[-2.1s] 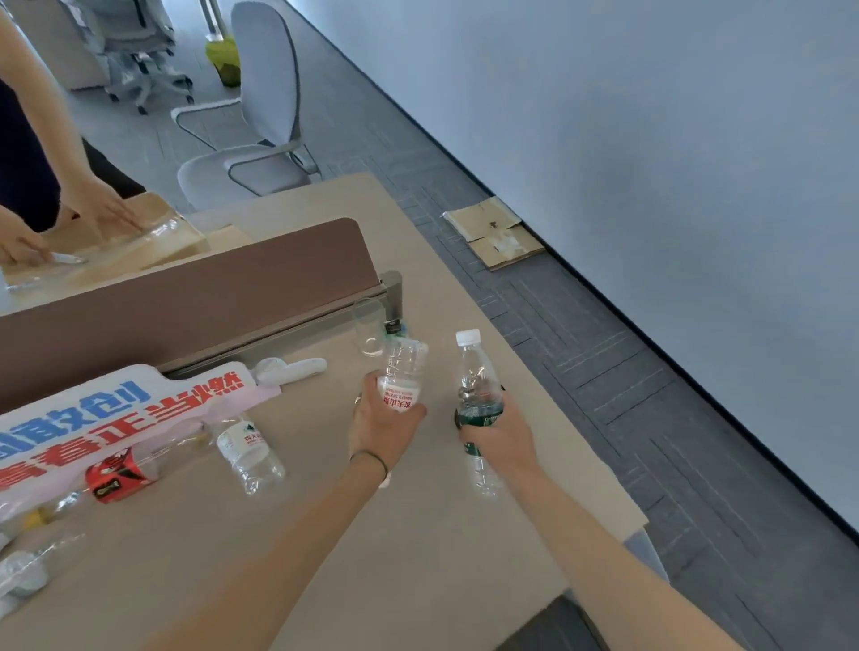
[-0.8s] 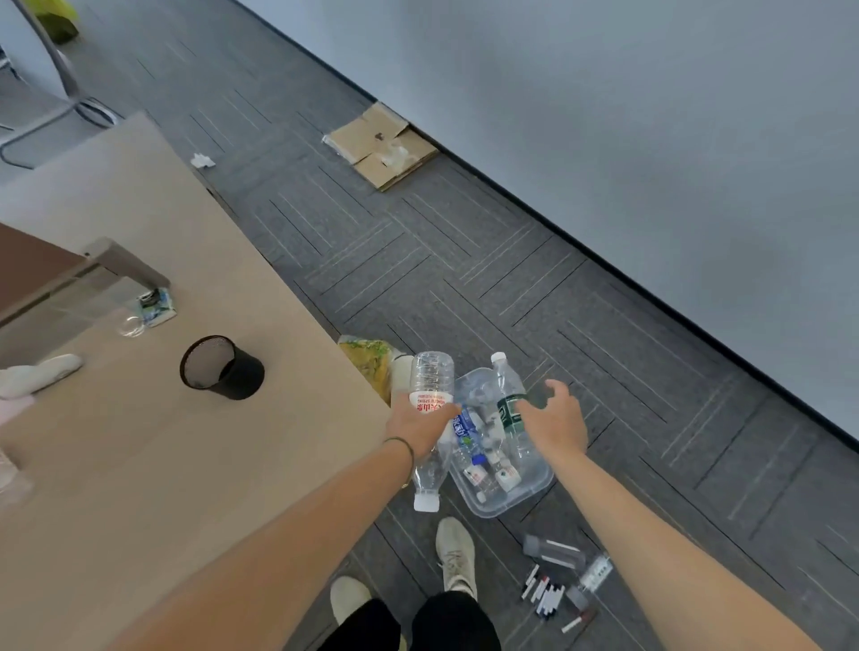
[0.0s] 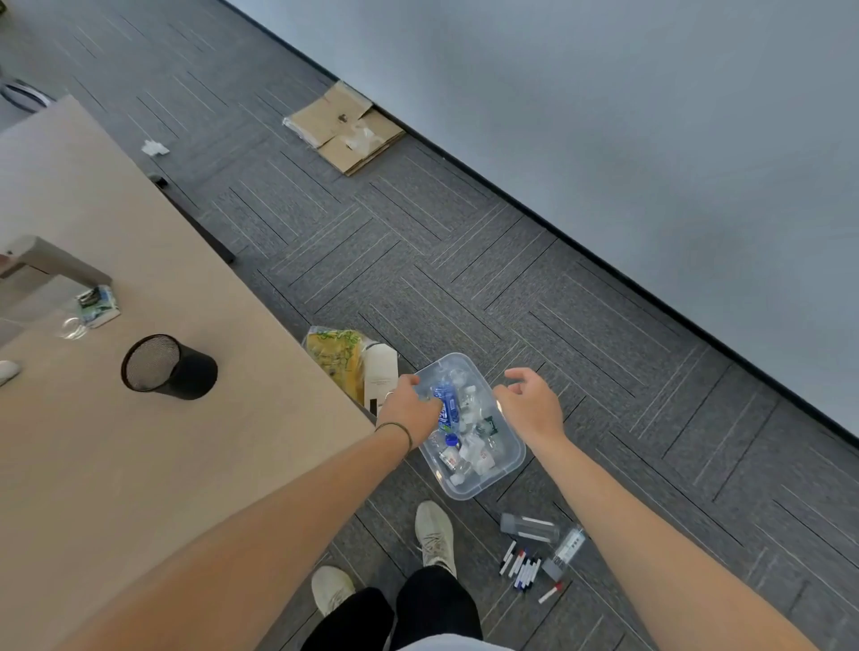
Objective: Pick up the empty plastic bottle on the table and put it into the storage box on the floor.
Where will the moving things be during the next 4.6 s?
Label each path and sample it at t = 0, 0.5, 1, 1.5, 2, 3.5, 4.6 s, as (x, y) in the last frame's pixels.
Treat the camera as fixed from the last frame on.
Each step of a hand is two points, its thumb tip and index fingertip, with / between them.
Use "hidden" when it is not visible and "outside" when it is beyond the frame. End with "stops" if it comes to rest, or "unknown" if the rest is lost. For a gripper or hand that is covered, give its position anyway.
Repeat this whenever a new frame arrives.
left hand: (435, 398)/(416, 378) (365, 425)/(362, 389) (114, 576)/(106, 523) outside outside outside outside
right hand: (497, 387)/(505, 374) (408, 412)/(413, 388) (143, 552)/(149, 502) outside outside outside outside

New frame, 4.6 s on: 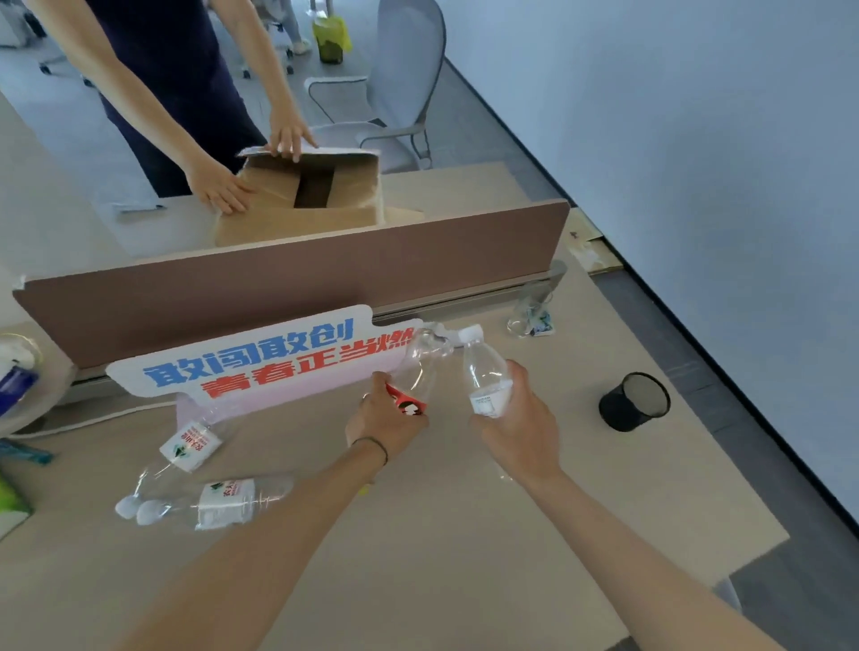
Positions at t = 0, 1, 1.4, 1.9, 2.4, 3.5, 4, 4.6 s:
clear bottle with white label: (493, 399) outside outside outside outside hidden hidden hidden
red-label bottle with yellow cap: (407, 399) (685, 514) (743, 524) (722, 525) (683, 515) (670, 574) (670, 574) hidden
left hand: (428, 419)/(394, 382) outside/(810, 548) outside outside outside/(836, 507) outside/(843, 515) (727, 599)/(702, 541) outside/(458, 644)
right hand: (480, 419)/(498, 367) outside outside outside outside outside (817, 568)/(789, 523) (574, 630)/(542, 585)

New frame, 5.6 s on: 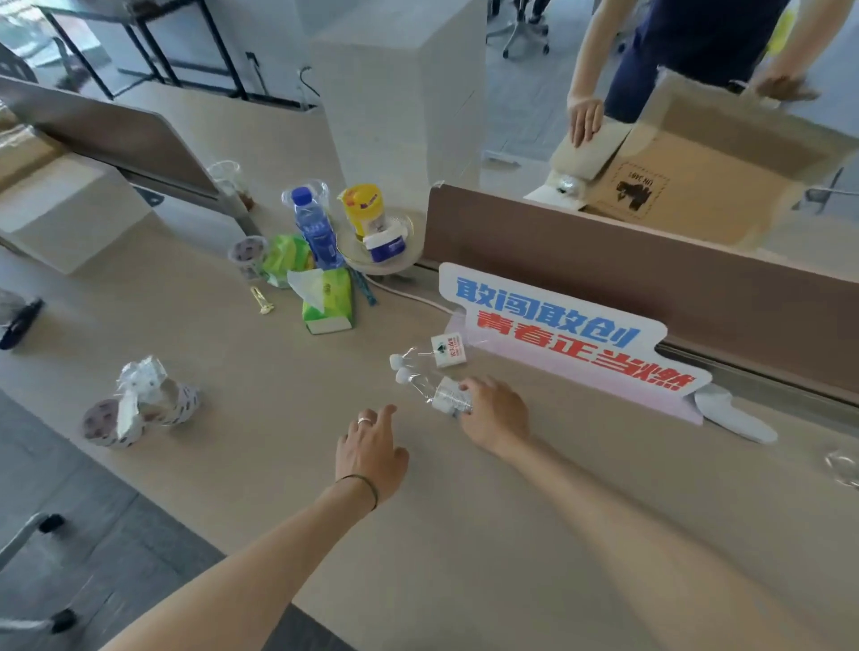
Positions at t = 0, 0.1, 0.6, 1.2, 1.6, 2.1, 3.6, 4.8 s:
clear bottle with white label: (451, 397) (450, 396) (447, 396) (528, 394) (535, 397) (585, 408) outside outside
clear bottle with red and white label: (448, 350) (448, 350) (448, 350) (431, 355) (432, 357) (512, 378) outside outside
left hand: (396, 448)/(392, 406) (391, 439)/(389, 400) (357, 419)/(357, 383) (457, 365)/(462, 319) (458, 355)/(467, 318) (518, 385)/(517, 333) outside outside
right hand: (463, 413)/(461, 389) (456, 410)/(456, 383) (435, 401)/(437, 374) (508, 394)/(526, 356) (520, 400)/(541, 362) (561, 397)/(603, 375) unknown

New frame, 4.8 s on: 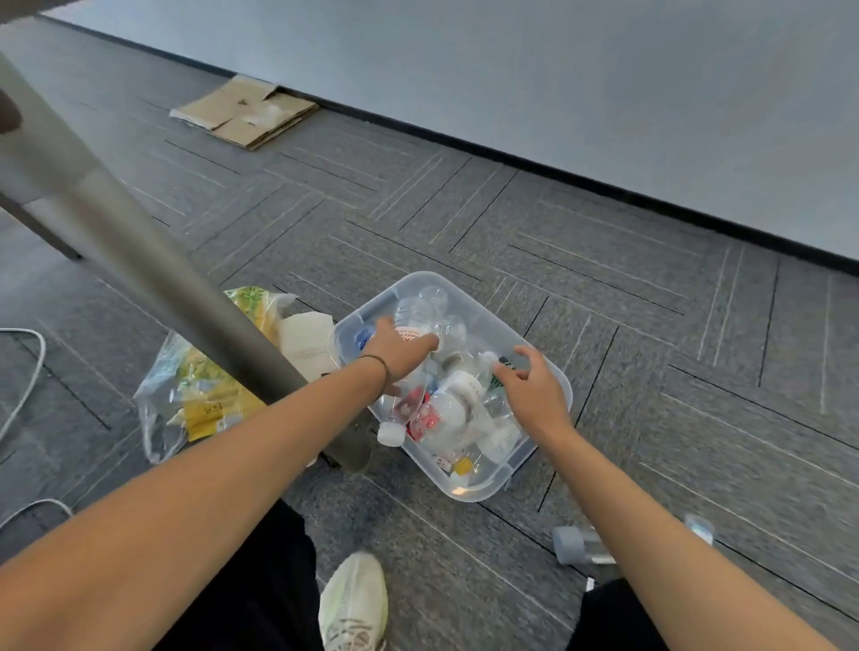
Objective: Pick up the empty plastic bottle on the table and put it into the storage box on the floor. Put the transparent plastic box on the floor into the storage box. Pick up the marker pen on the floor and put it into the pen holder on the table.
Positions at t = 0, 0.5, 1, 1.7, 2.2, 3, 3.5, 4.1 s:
clear bottle with red and white label: (411, 344) (420, 324) (403, 326) stops
clear plastic tube with grey cap: (585, 545) (585, 545) (585, 545) (618, 529) (616, 485) (571, 362) (434, 348) (428, 349)
labelled plastic tube with grey cap: (698, 530) (698, 530) (698, 530) (698, 530) (686, 562) (605, 403) (499, 355) (508, 369)
left hand: (433, 345)/(393, 321) (445, 330)/(420, 291) (594, 432)/(592, 399) (622, 558)/(612, 518) (645, 525)/(624, 480) (600, 401)/(573, 367) (469, 352)/(432, 339) (518, 359)/(511, 337)
right hand: (497, 360)/(513, 347) (526, 363)/(534, 346) (618, 432)/(616, 421) (732, 569)/(727, 561) (668, 554)/(721, 540) (576, 399)/(588, 370) (524, 371)/(532, 332) (558, 380)/(552, 349)

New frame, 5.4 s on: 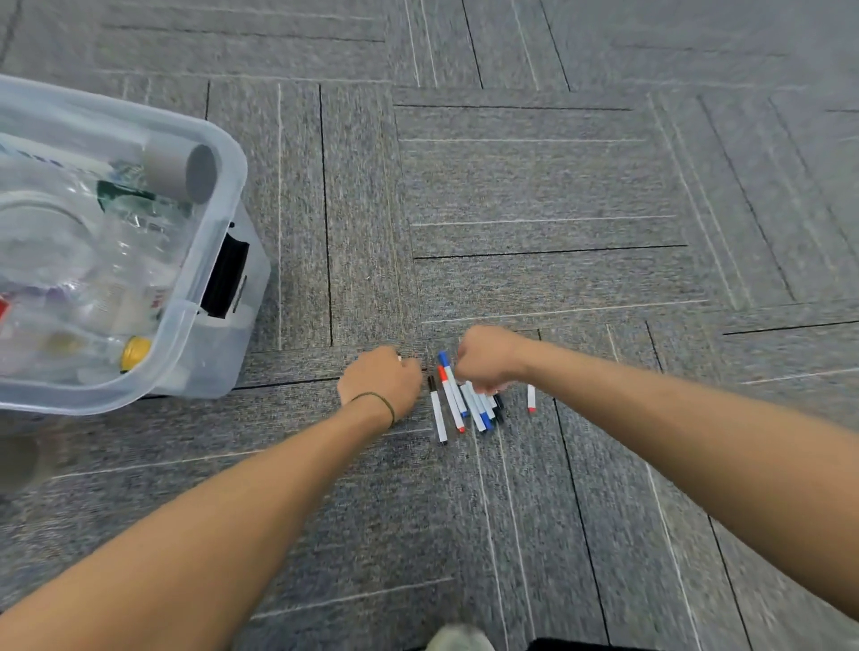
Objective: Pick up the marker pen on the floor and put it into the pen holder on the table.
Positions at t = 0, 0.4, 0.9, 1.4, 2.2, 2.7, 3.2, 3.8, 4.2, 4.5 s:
bunch of marker pens: (446, 399) (353, 363) (430, 384) (432, 366) (401, 367) (470, 391) (457, 380) (444, 373) (470, 374) (438, 366)
bunch of marker pens: (482, 404) (467, 416) (493, 354) (468, 347) (443, 354) (516, 329) (496, 346) (492, 339) (495, 342) (484, 347)
left hand: (404, 358)/(398, 377) (355, 363)/(358, 383) (438, 392)/(431, 405) (441, 374)/(435, 396) (405, 371)/(405, 391) (478, 408)/(459, 413) (465, 386)/(458, 407) (462, 383)/(453, 401) (477, 384)/(464, 395) (449, 366)/(448, 391)
right hand: (473, 367)/(475, 383) (435, 396)/(439, 398) (486, 347)/(496, 360) (486, 358)/(487, 376) (444, 364)/(456, 373) (522, 336)/(533, 351) (514, 361)/(517, 364) (494, 344)/(508, 357) (510, 368)/(516, 375) (496, 377)/(501, 376)

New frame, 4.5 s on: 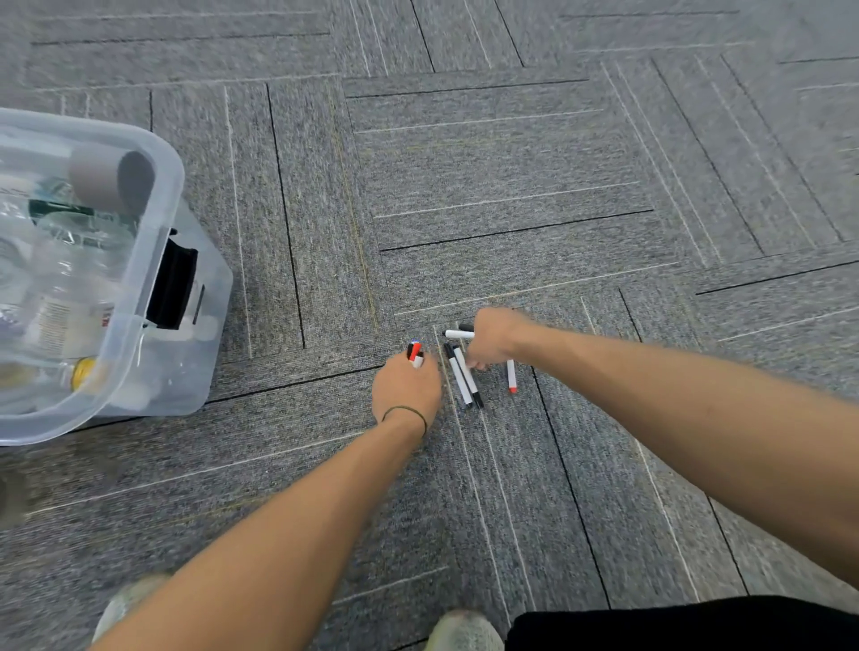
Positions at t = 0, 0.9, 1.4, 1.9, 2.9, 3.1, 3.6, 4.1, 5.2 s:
bunch of marker pens: (415, 356) (454, 365) (464, 349) (417, 320) hidden hidden hidden hidden hidden
bunch of marker pens: (462, 333) (510, 314) (504, 321) (468, 298) hidden hidden hidden hidden hidden
left hand: (426, 354)/(426, 379) (465, 365)/(441, 387) (476, 353)/(468, 373) (435, 312)/(430, 351) unknown
right hand: (473, 360)/(479, 359) (517, 329)/(531, 340) (520, 347)/(530, 345) (467, 315)/(473, 333) unknown

